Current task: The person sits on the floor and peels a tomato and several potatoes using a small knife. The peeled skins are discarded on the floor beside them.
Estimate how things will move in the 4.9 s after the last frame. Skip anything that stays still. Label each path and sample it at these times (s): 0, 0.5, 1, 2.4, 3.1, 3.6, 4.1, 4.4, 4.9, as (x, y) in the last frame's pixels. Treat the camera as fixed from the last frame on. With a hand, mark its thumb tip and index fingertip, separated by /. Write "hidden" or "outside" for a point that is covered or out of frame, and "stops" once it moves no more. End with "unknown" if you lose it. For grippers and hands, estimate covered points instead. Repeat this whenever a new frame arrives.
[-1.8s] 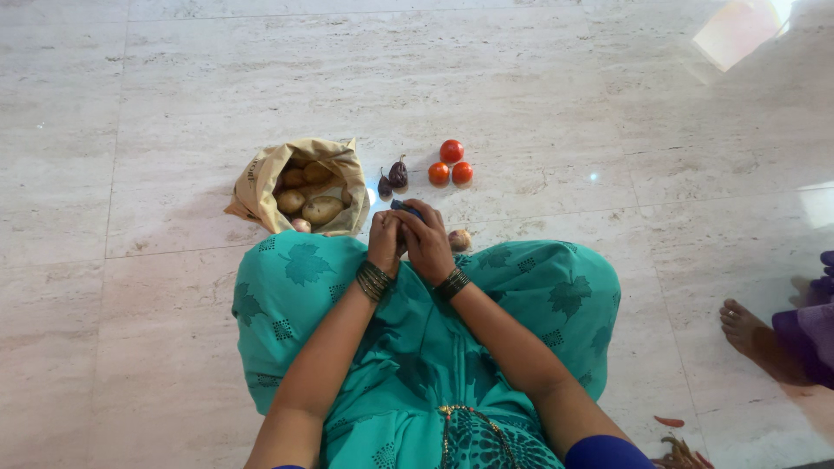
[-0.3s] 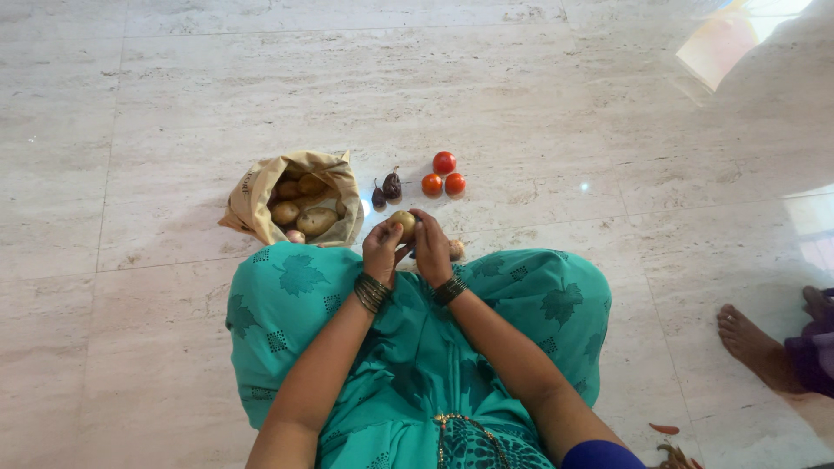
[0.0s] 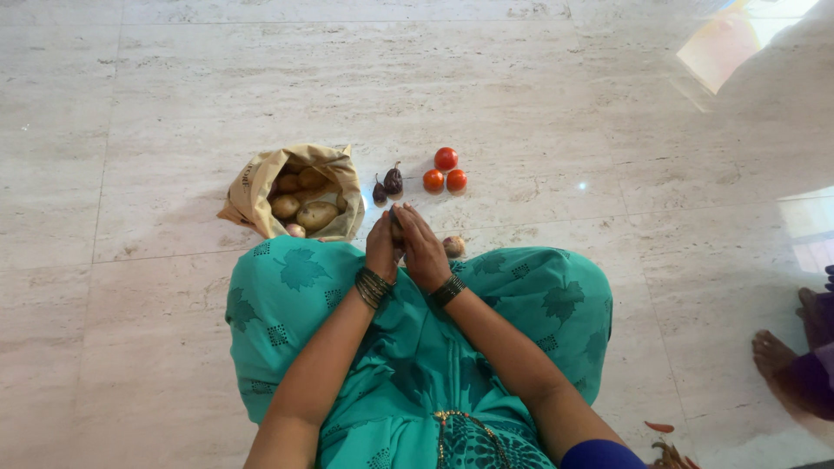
yellow-brown potato: (397, 232) (404, 224) (395, 225) (405, 222) (419, 226) (416, 227) (414, 231) stops
small blue peeler: (395, 219) (416, 220) (398, 220) (413, 219) (425, 216) (435, 219) (426, 220) stops
left hand: (382, 214)/(397, 218) (386, 206)/(406, 213) (380, 209)/(389, 215) (396, 216)/(401, 205) (410, 220)/(414, 209) (419, 232)/(411, 214) (404, 223)/(418, 206) (399, 220)/(410, 203) (400, 230)/(408, 217)
right hand: (409, 237)/(397, 208) (421, 215)/(411, 201) (409, 228)/(397, 217) (419, 217)/(415, 207) (429, 213)/(427, 207) (432, 211)/(427, 208) (427, 222)/(424, 212) (425, 229)/(424, 218) (422, 228)/(420, 219)

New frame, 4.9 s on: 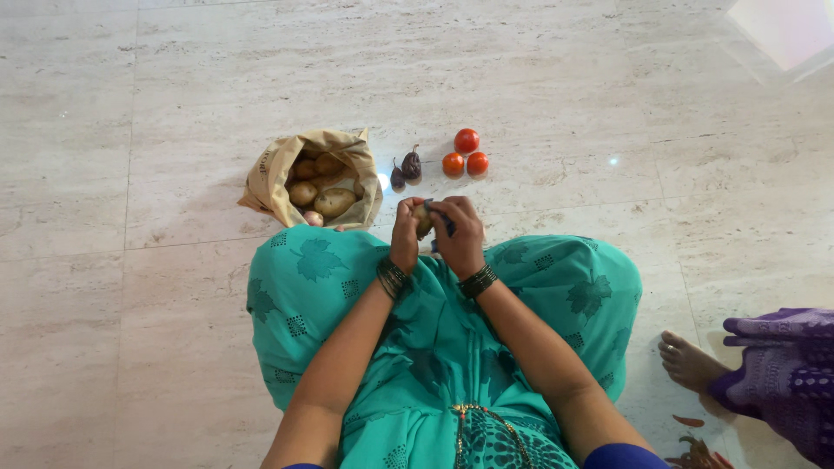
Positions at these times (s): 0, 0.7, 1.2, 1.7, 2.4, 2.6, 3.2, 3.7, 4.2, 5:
yellow-brown potato: (422, 219) (416, 222) (425, 218) (418, 209) (435, 217) (430, 209) (432, 210) (428, 213) (418, 192) (424, 213)
small blue peeler: (438, 214) (432, 212) (434, 209) (423, 219) (453, 205) (443, 204) (448, 202) (445, 204) (421, 201) (434, 207)
left hand: (413, 216)/(421, 203) (396, 203)/(418, 198) (404, 200)/(427, 202) (408, 204)/(422, 197) (432, 217)/(432, 196) (422, 207)/(422, 189) (420, 210)/(424, 191) (412, 206)/(426, 192) (409, 194)/(421, 189) (412, 212)/(426, 194)
right hand: (436, 215)/(433, 206) (435, 217)/(431, 204) (438, 213)/(432, 201) (434, 228)/(425, 219) (449, 203)/(445, 195) (445, 205)/(443, 197) (449, 197)/(446, 192) (442, 202)/(441, 195) (424, 209)/(421, 201) (436, 205)/(433, 199)

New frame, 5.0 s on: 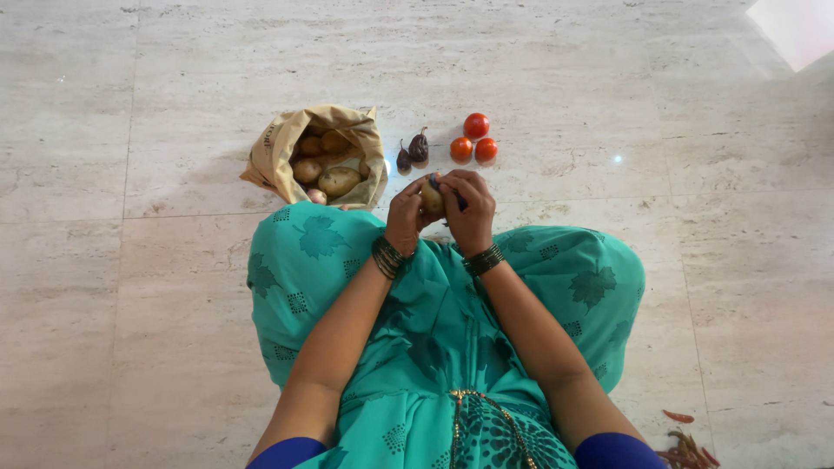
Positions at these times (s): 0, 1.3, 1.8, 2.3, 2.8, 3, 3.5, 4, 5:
yellow-brown potato: (431, 195) (423, 188) (435, 192) (440, 194) (427, 180) (443, 197) (430, 179) stops
small blue peeler: (443, 189) (438, 189) (450, 185) (459, 186) (430, 192) (462, 188) (432, 191) (437, 188) (428, 195)
left hand: (420, 193)/(435, 176) (432, 192)/(430, 170) (426, 190)/(435, 182) (427, 187)/(442, 182) (411, 183)/(428, 182) (426, 190)/(443, 183) (417, 186)/(429, 172) (421, 187)/(424, 167) (406, 184)/(418, 171)
right hand: (445, 187)/(443, 180) (440, 198)/(436, 186) (451, 190)/(448, 176) (457, 180)/(454, 173) (438, 201)/(433, 191) (462, 181)/(459, 173) (437, 201)/(434, 190) (442, 197)/(439, 186) (435, 203)/(432, 196)

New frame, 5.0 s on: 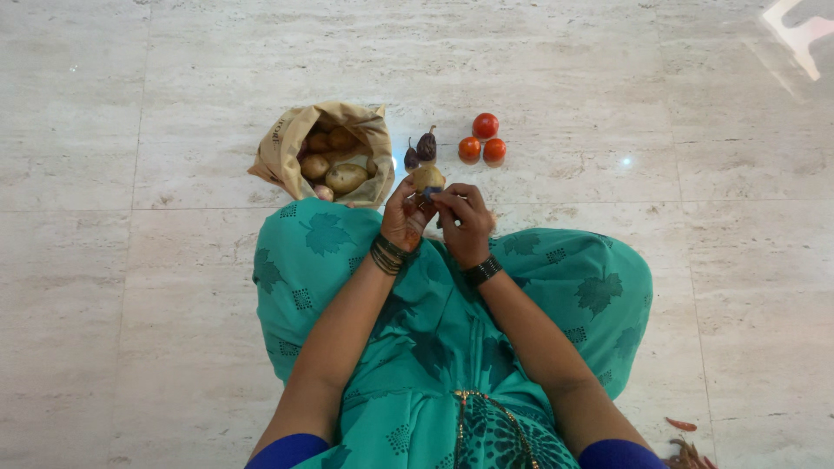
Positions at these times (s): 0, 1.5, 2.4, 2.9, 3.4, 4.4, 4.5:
yellow-brown potato: (429, 180) (431, 216) (426, 216) (421, 212) (419, 212) (421, 199) (427, 214)
small blue peeler: (433, 195) (450, 207) (446, 210) (430, 212) (429, 210) (418, 211) (429, 204)
left hand: (410, 184)/(422, 171) (404, 180)/(428, 202) (396, 180)/(425, 207) (391, 175)/(421, 205) (386, 174)/(421, 204) (400, 174)/(427, 193) (410, 175)/(432, 198)
right hand: (439, 203)/(436, 196) (444, 200)/(441, 193) (437, 204)/(440, 202) (430, 212)/(426, 206) (431, 213)/(428, 205) (434, 219)/(420, 211) (437, 208)/(429, 199)

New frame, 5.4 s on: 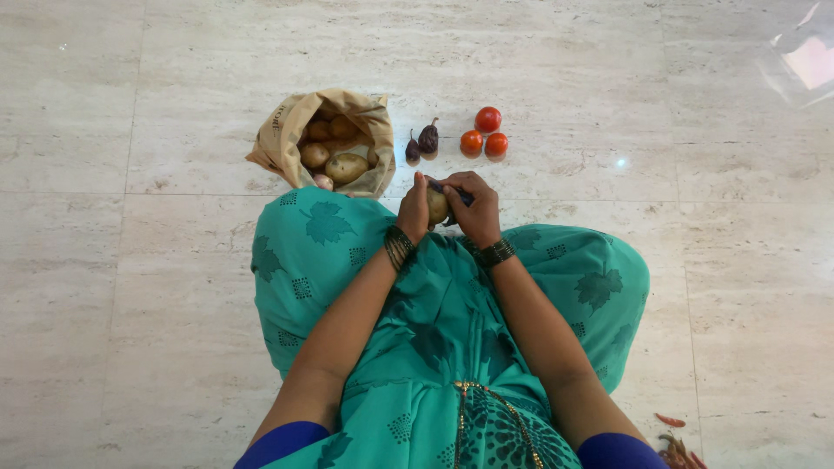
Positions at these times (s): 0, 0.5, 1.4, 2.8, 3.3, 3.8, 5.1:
yellow-brown potato: (437, 206) (425, 185) (428, 203) (432, 195) (423, 184) (441, 195) (439, 196)
small blue peeler: (450, 191) (426, 200) (440, 190) (446, 187) (420, 197) (459, 186) (456, 186)
left hand: (418, 175)/(438, 190) (409, 168)/(427, 175) (394, 169)/(431, 183) (417, 174)/(432, 180) (404, 166)/(424, 185) (430, 172)/(444, 186) (428, 177)/(442, 179)
right hand: (447, 188)/(443, 180) (432, 211)/(426, 205) (441, 194)/(438, 183) (448, 188)/(445, 177) (427, 214)/(417, 202) (459, 179)/(455, 171) (455, 183)/(453, 174)

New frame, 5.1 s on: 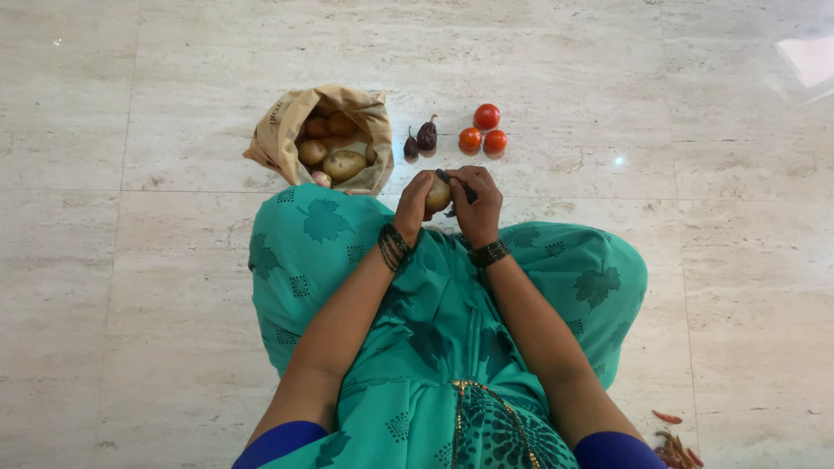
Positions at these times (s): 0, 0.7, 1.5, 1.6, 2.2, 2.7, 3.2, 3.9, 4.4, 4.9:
yellow-brown potato: (438, 194) (436, 195) (439, 194) (437, 193) (431, 193) (418, 179) (434, 194) (436, 188) (426, 184) (429, 181)
small blue peeler: (455, 184) (454, 186) (459, 184) (456, 183) (450, 186) (419, 197) (447, 185) (458, 182) (439, 188) (422, 196)
left hand: (426, 175)/(441, 177) (412, 163)/(443, 176) (431, 177)/(445, 180) (428, 175)/(443, 176) (410, 165)/(436, 184) (396, 163)/(425, 166) (426, 170)/(439, 172) (425, 176)/(439, 177) (409, 167)/(431, 171) (415, 166)/(426, 173)
right hand: (454, 181)/(451, 172) (453, 182)/(449, 173) (456, 176)/(454, 168) (452, 181)/(450, 171) (446, 184)/(445, 174) (424, 208)/(417, 197) (446, 186)/(446, 176) (455, 176)/(453, 168) (441, 189)/(440, 180) (425, 205)/(422, 194)

